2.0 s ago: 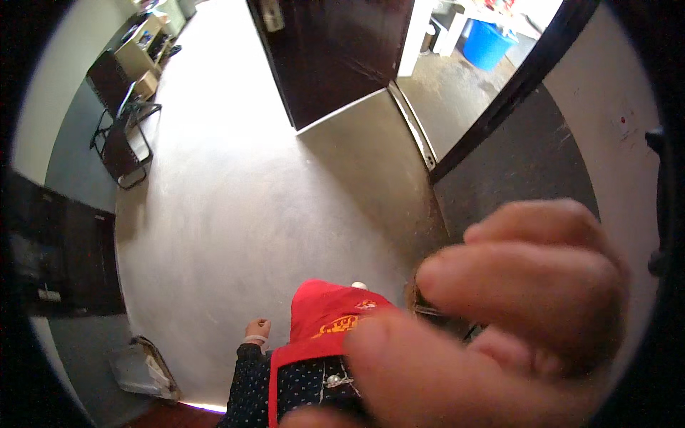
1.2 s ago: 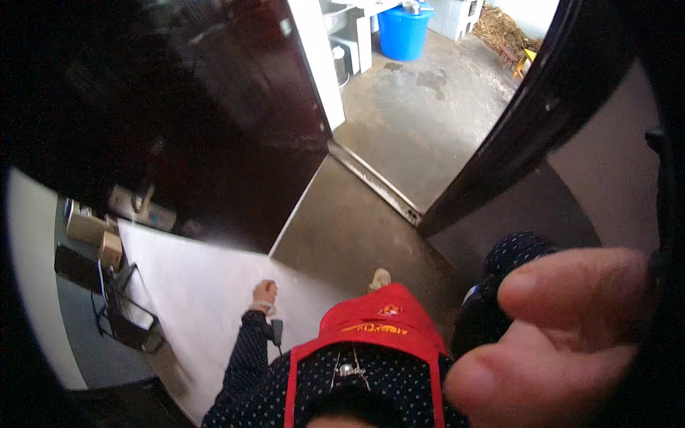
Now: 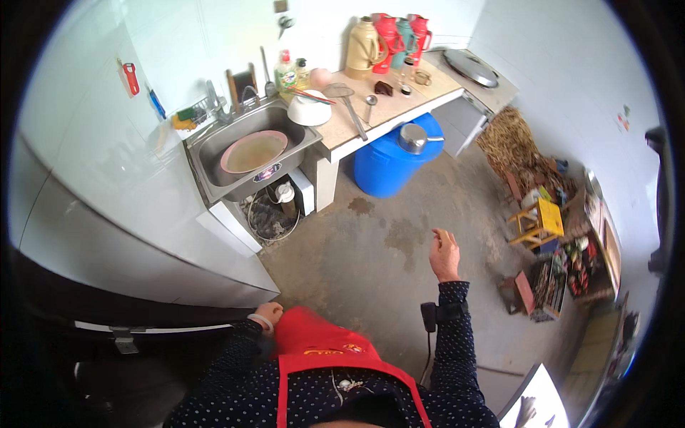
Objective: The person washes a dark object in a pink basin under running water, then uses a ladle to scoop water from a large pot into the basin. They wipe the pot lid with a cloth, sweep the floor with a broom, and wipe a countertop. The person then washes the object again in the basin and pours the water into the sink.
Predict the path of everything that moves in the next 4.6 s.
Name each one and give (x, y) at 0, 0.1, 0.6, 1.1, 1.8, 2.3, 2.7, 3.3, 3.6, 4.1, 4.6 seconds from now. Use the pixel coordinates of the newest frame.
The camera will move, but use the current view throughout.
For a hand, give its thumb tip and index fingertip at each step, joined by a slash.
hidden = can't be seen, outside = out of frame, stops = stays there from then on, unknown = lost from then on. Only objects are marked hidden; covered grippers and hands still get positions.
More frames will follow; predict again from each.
dark brown cloth: (383, 89) (383, 89) (383, 89) (383, 97) (312, 112) (259, 163) (268, 171) (262, 154) (260, 153) (265, 164) (246, 150)
left hand: (282, 310)/(281, 308) (278, 297)/(278, 295) (277, 227)/(277, 229) (288, 191)/(287, 198) (276, 155)/(272, 160) (248, 168)/(237, 169) (261, 164)/(258, 166) (258, 150)/(259, 157) (256, 150)/(259, 155) (224, 168)/(244, 167) (233, 148)/(249, 148)
right hand: (439, 240)/(436, 231) (424, 202)/(421, 195) (389, 117)/(386, 111) (383, 105)/(383, 97) (319, 103)/(315, 106) (271, 155)/(275, 147) (269, 165)/(274, 172) (259, 147)/(256, 156) (257, 149)/(254, 154) (272, 158)/(276, 156) (245, 158)/(249, 158)

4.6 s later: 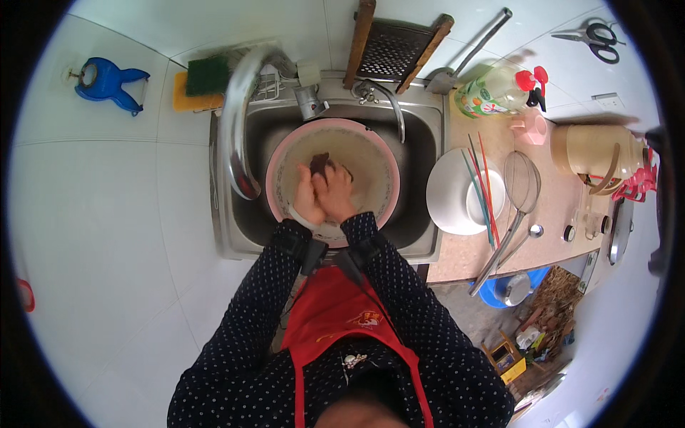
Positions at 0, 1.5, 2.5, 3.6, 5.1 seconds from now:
dark brown cloth: (322, 169) (351, 175) (350, 175) (339, 149) (323, 170)
left hand: (298, 164)/(332, 161) (341, 170)/(335, 157) (362, 193)/(351, 195) (337, 132)/(332, 130) (317, 177)/(321, 162)
right hand: (315, 176)/(326, 165) (363, 172)/(333, 167) (364, 168)/(346, 165) (380, 208)/(401, 186) (347, 187)/(356, 171)

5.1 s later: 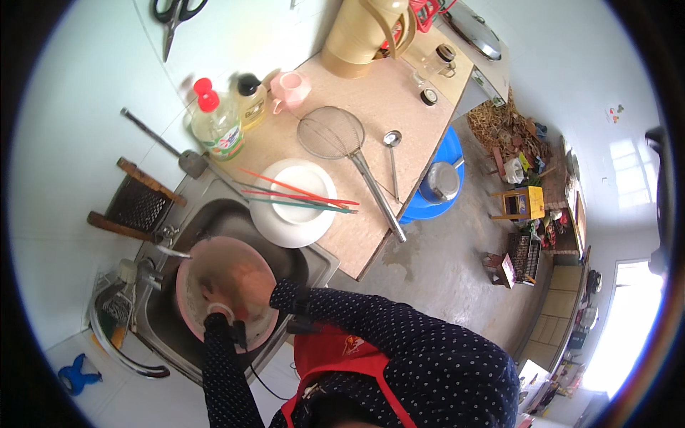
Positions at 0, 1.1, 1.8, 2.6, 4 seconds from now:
dark brown cloth: (222, 289) (238, 289) (250, 266) (250, 276) (236, 299)
left hand: (229, 293)/(220, 282) (221, 282)/(221, 277) (256, 287)/(250, 280) (247, 297)/(222, 279) (213, 290)/(214, 285)
right hand: (240, 285)/(234, 269) (221, 283)/(221, 280) (238, 270)/(244, 271) (230, 275)/(229, 278) (230, 324)/(233, 321)

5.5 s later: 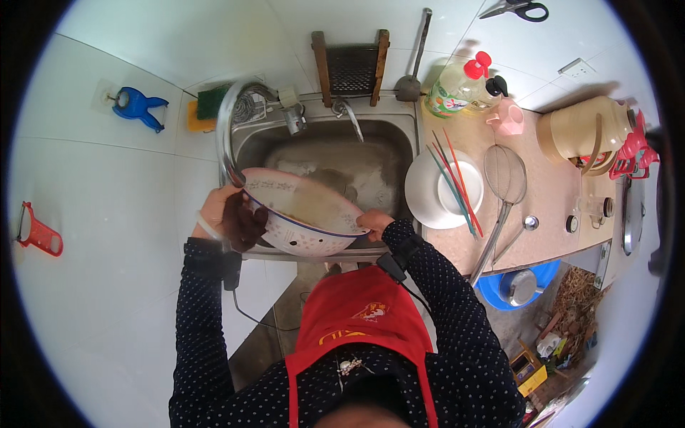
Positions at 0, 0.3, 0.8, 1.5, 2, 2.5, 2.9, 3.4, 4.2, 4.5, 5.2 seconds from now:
dark brown cloth: (244, 223) (227, 243) (220, 299) (605, 222) stops
pink-rimmed enamel basin: (300, 213) (291, 234) (280, 271) (329, 326) (426, 337) (529, 311) (602, 267) (611, 220) stops
steel water ladle: (520, 287) (520, 287) (520, 287) (520, 287) (520, 287) (545, 294) (558, 298) (607, 315) (647, 247) (652, 229) (634, 195)
large round metal pot lid: (633, 212) (633, 212) (633, 212) (633, 212) (633, 212) (633, 212) (633, 212) (633, 212) (633, 212) (630, 212) (656, 228)
left hand: (241, 187)/(250, 193) (221, 192)/(228, 200) (196, 255)/(207, 261) (248, 351)/(221, 336) (384, 373)/(386, 356) (491, 345)/(492, 324) (581, 285)/(581, 275) (596, 238)/(594, 237) (640, 223)/(638, 224) (638, 198)/(637, 197) unknown
right hand: (361, 234)/(365, 229) (346, 236)/(350, 236) (339, 257)/(347, 258) (388, 310)/(392, 295) (500, 336)/(499, 326) (519, 284)/(520, 279) (554, 330)/(555, 328) (592, 333)/(590, 335) (637, 271)/(636, 272) (644, 255)/(643, 257) (634, 221)/(633, 221)

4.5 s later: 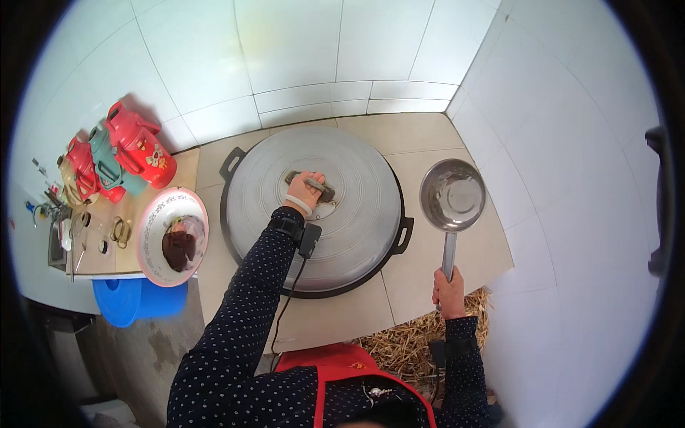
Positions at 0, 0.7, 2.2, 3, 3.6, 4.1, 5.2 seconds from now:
steel water ladle: (453, 195) (355, 172) (185, 202) (178, 212) (196, 179) (344, 205) (175, 202)
large round metal pot lid: (312, 208) (212, 184) (106, 363) (121, 382) (118, 372) (125, 379) (126, 378)
left hand: (305, 171)/(313, 171) (136, 209)/(146, 200) (95, 392)/(95, 384) (107, 403)/(107, 397) (99, 395)/(100, 388) (98, 396)/(98, 388) (105, 400)/(105, 393)
right hand: (437, 271)/(439, 276) (366, 216)/(371, 218) (221, 239)/(221, 243) (206, 248)/(213, 242) (235, 239)/(238, 228) (347, 245)/(353, 244) (209, 241)/(210, 245)

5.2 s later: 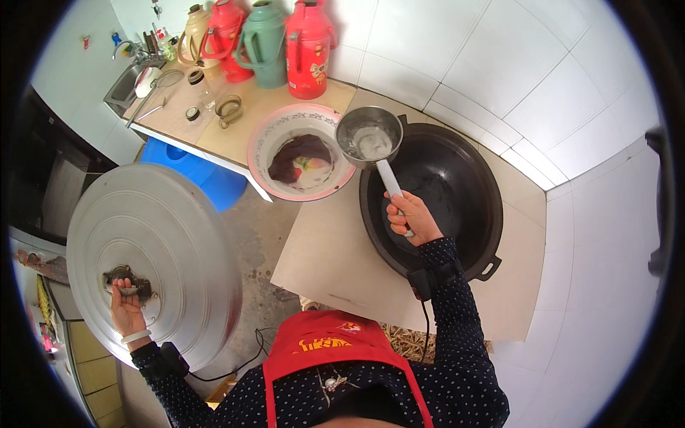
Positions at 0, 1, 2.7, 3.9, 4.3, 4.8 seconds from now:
steel water ladle: (369, 137) (332, 131) (356, 128) (453, 215) (421, 206) (402, 163)
large round metal pot lid: (153, 270) (159, 277) (161, 283) stops
right hand: (394, 196)/(390, 199) (375, 205)/(380, 190) (386, 190)/(382, 192) (440, 249)/(445, 250) (407, 238)/(409, 241) (414, 217)/(410, 218)

